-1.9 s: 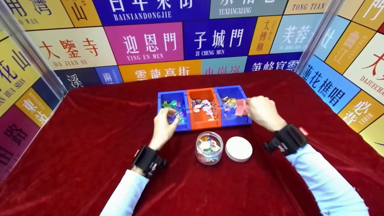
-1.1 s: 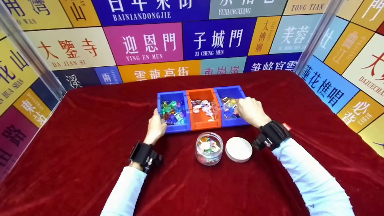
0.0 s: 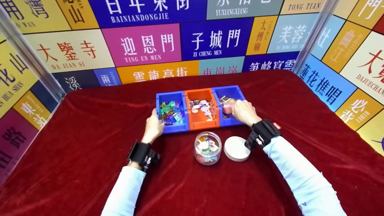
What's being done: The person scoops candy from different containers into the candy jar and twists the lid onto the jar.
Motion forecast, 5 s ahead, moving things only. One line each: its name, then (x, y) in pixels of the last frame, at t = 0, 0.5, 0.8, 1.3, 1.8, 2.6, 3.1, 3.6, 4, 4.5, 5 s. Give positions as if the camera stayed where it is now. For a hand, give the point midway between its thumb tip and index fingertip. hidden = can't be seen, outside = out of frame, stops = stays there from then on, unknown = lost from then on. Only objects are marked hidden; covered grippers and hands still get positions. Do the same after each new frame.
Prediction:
pink plastic scoop: (229, 108) (228, 108) (230, 104) (230, 105) (232, 103) (243, 103) (245, 108) (232, 124) (228, 133) (227, 135) (227, 136)
left hand: (162, 113) (162, 113) (161, 113) (161, 113) (162, 112) (172, 103) (198, 117) (207, 134) (209, 142) stops
right hand: (240, 108) (237, 107) (237, 107) (236, 106) (239, 105) (253, 108) (256, 114) (246, 125) (242, 133) stops

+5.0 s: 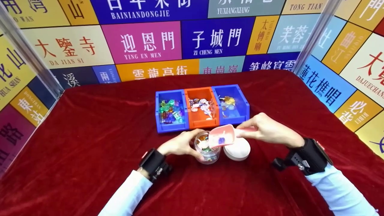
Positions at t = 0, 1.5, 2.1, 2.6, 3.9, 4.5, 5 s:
pink plastic scoop: (227, 135) (232, 118) (239, 102) (234, 106) (234, 111) stops
white round jar lid: (237, 149) (237, 149) (237, 149) (237, 149) (234, 145) (213, 139) (206, 142)
right hand: (240, 132) (245, 116) (251, 103) (244, 108) (234, 141) (213, 137) (205, 143)

